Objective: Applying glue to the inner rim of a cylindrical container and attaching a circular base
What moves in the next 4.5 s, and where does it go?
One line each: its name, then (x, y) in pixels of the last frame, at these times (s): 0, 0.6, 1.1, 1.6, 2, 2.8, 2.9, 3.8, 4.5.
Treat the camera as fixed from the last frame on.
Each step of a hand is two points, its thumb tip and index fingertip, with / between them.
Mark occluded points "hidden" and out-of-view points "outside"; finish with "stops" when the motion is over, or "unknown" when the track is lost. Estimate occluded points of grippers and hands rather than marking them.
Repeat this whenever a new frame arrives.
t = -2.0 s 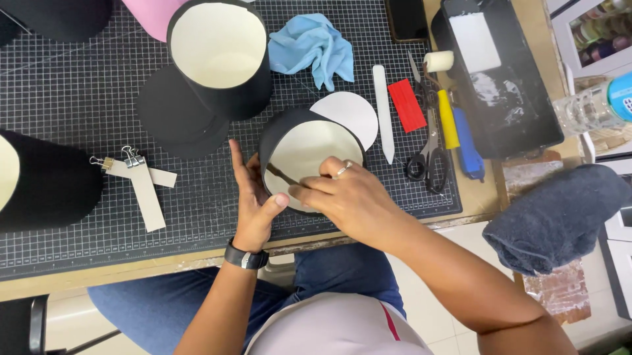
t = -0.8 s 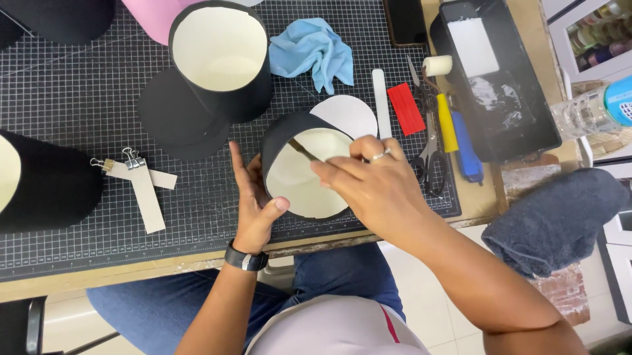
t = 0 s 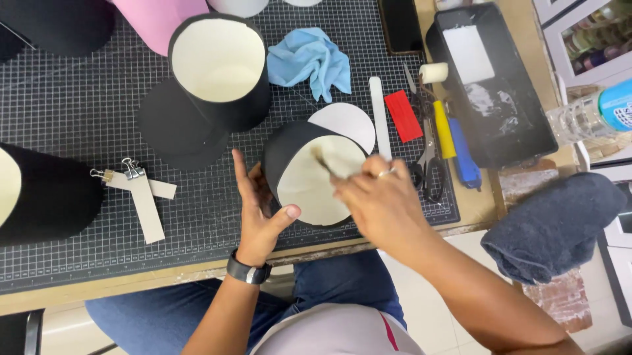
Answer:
black cylindrical container with white lining: (312, 173) (293, 183) (291, 195) (261, 205) (261, 205) (261, 205) (261, 205) (261, 205) (272, 204)
wooden-handled glue brush: (327, 166) (561, 165) (510, 140) stops
white paper disc: (345, 125) (345, 125) (345, 125) (330, 138) (356, 82) (104, 171) (98, 182) (40, 188) (280, 103)
left hand: (302, 210)/(234, 154) (246, 199)/(227, 162) (248, 203)/(240, 171) (219, 214)/(209, 179) (188, 192)/(173, 154) (228, 184)/(168, 126) (227, 183)/(167, 126) (229, 186)/(169, 119) (260, 154)/(271, 122)
right hand: (339, 193)/(331, 189) (551, 140)/(552, 129) (374, 149)/(380, 130) (347, 141)/(357, 110) (401, 104)/(421, 76) (235, 230)/(236, 157) (231, 218)/(230, 164) (249, 201)/(233, 158) (393, 135)/(413, 111)

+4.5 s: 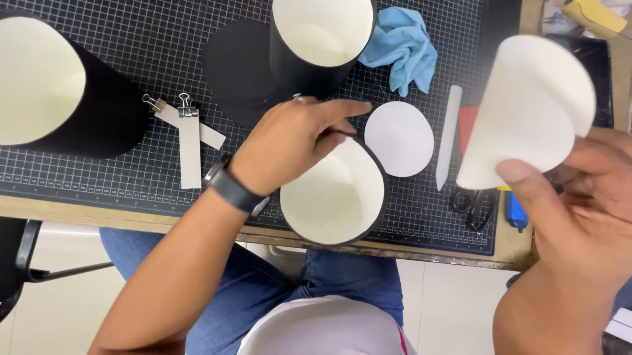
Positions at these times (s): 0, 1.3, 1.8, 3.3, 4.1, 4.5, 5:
white paper disc: (528, 110) (313, 173) (316, 170) (319, 190) (317, 192) stops
left hand: (340, 135)/(368, 105) (293, 148)/(307, 133) stops
right hand: (507, 162)/(545, 143) (328, 193)/(335, 190) (325, 197)/(331, 190) (344, 183)/(320, 178) (341, 177)/(308, 170) (343, 182)/(312, 176) (340, 203)/(316, 199)

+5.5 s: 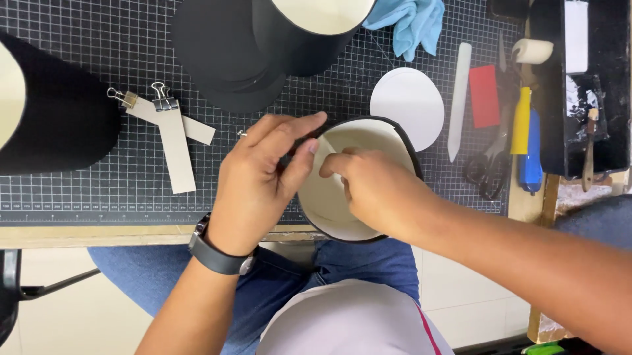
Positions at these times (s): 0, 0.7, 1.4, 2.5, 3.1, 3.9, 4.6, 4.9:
black cylindrical container with white lining: (355, 177) (414, 174) (390, 172) (410, 153) (423, 112) (428, 108) stops
white paper disc: (326, 185) (390, 180) (387, 153) (407, 107) (545, 50) (554, 87) (442, 132) (442, 141)
left hand: (312, 144)/(324, 118) (345, 150)/(373, 121) (331, 136)/(347, 100) (390, 165)/(363, 107) (406, 147)/(453, 132) (301, 229)/(335, 205) (361, 176)/(320, 121) (371, 175)/(336, 109)
right hand: (353, 184)/(324, 178) (435, 180)/(400, 162) (439, 144)/(427, 127) (438, 125)/(449, 87) (583, 82)/outside (589, 119)/outside (462, 165)/(496, 141) (453, 143)/(475, 131)

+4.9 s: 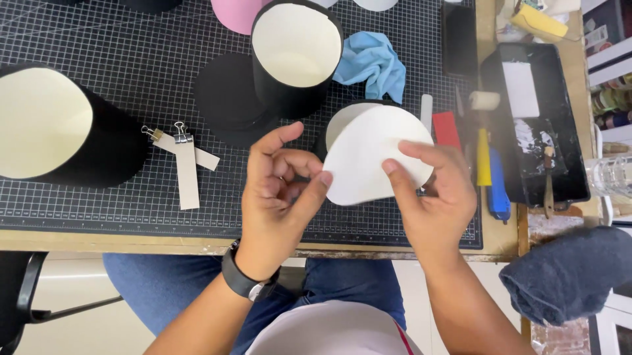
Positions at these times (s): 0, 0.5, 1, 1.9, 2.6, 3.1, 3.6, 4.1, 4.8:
black cylindrical container with white lining: (346, 123) (346, 123) (361, 148) (351, 175) (353, 173) (353, 174) (353, 173) (353, 166) (352, 156)
white paper disc: (377, 155) (380, 132) (400, 113) (330, 173) (329, 179) (328, 182) (329, 189) (328, 192) (331, 185)
left hand: (325, 178)/(297, 130) (376, 161)/(335, 99) (334, 124)/(330, 80) (316, 154)/(328, 136) (315, 157)/(330, 144) stops
right hand: (392, 160)/(404, 150) (382, 173)/(381, 153) (405, 122)/(409, 128) (343, 191)/(349, 190) (340, 200)/(346, 199) (335, 207)/(346, 199) (327, 216)/(327, 198) (338, 209)/(324, 195) (352, 198)/(329, 187)

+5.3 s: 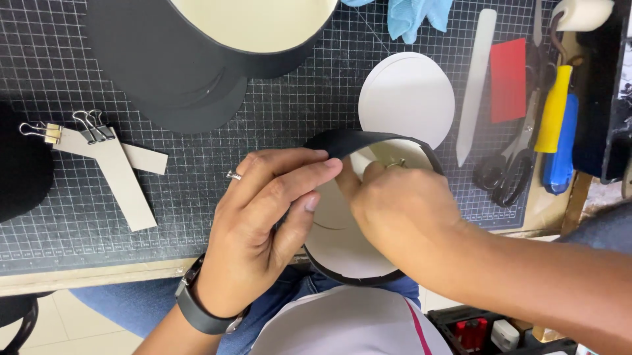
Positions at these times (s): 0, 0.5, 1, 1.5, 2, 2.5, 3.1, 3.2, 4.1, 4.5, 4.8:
black cylindrical container with white lining: (370, 207) (372, 218) (374, 221) (376, 226) (372, 236) (368, 253) (378, 234) (377, 228) (381, 228) (383, 231) (385, 233)
white paper disc: (333, 205) (332, 208) (334, 205) (335, 208) (345, 242) (345, 242) hidden hidden hidden hidden hidden
light blue cloth: (410, 14) (410, 14) (410, 14) (410, 14) outside (611, 12) hidden hidden (351, 165) (373, 156) (365, 145)
left hand: (310, 194)/(332, 166) (310, 200)/(334, 171) (312, 199)/(337, 170) (313, 200)/(340, 172) (293, 221)/(320, 195) (273, 218)/(298, 189) (329, 188)/(354, 144) (320, 184)/(356, 147) (324, 185)/(357, 155) (327, 187)/(359, 154) (334, 189)/(361, 154)
right hand: (383, 194)/(349, 161) (362, 208)/(356, 193) (363, 210)/(358, 195) (370, 191)/(352, 157) outside outside (340, 178)/(334, 161) (345, 189)/(338, 179) (346, 210)/(351, 211) (333, 202)/(338, 209) (335, 190)/(331, 186)

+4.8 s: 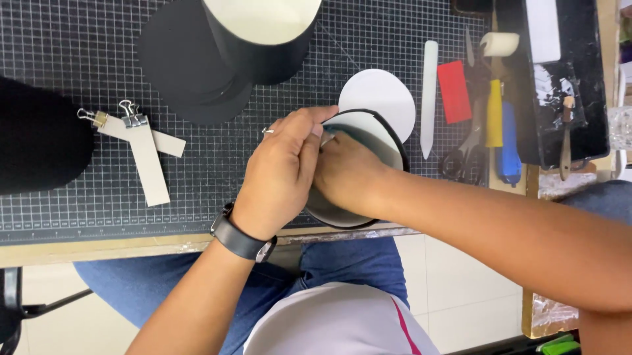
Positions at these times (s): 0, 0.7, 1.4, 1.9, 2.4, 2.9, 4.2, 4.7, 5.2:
light blue cloth: (346, 136) (335, 148) (357, 140) (346, 147) (324, 198) (328, 171) (319, 147) (322, 135) (330, 131)
left hand: (315, 131)/(335, 111) (314, 130)/(334, 119) (314, 132)/(334, 114) (312, 132)/(329, 119) (313, 132)/(332, 117) (314, 134)/(332, 117) (310, 134)/(323, 117) (320, 134)/(331, 117) (317, 131)/(329, 111)
right hand: (323, 176)/(320, 175) (351, 189)/(354, 180) (327, 168)/(322, 163) (352, 189)/(358, 181) (316, 172)/(322, 184) (341, 197)/(342, 205) (334, 174)/(329, 157) (332, 166)/(327, 152) (339, 148)/(330, 141)

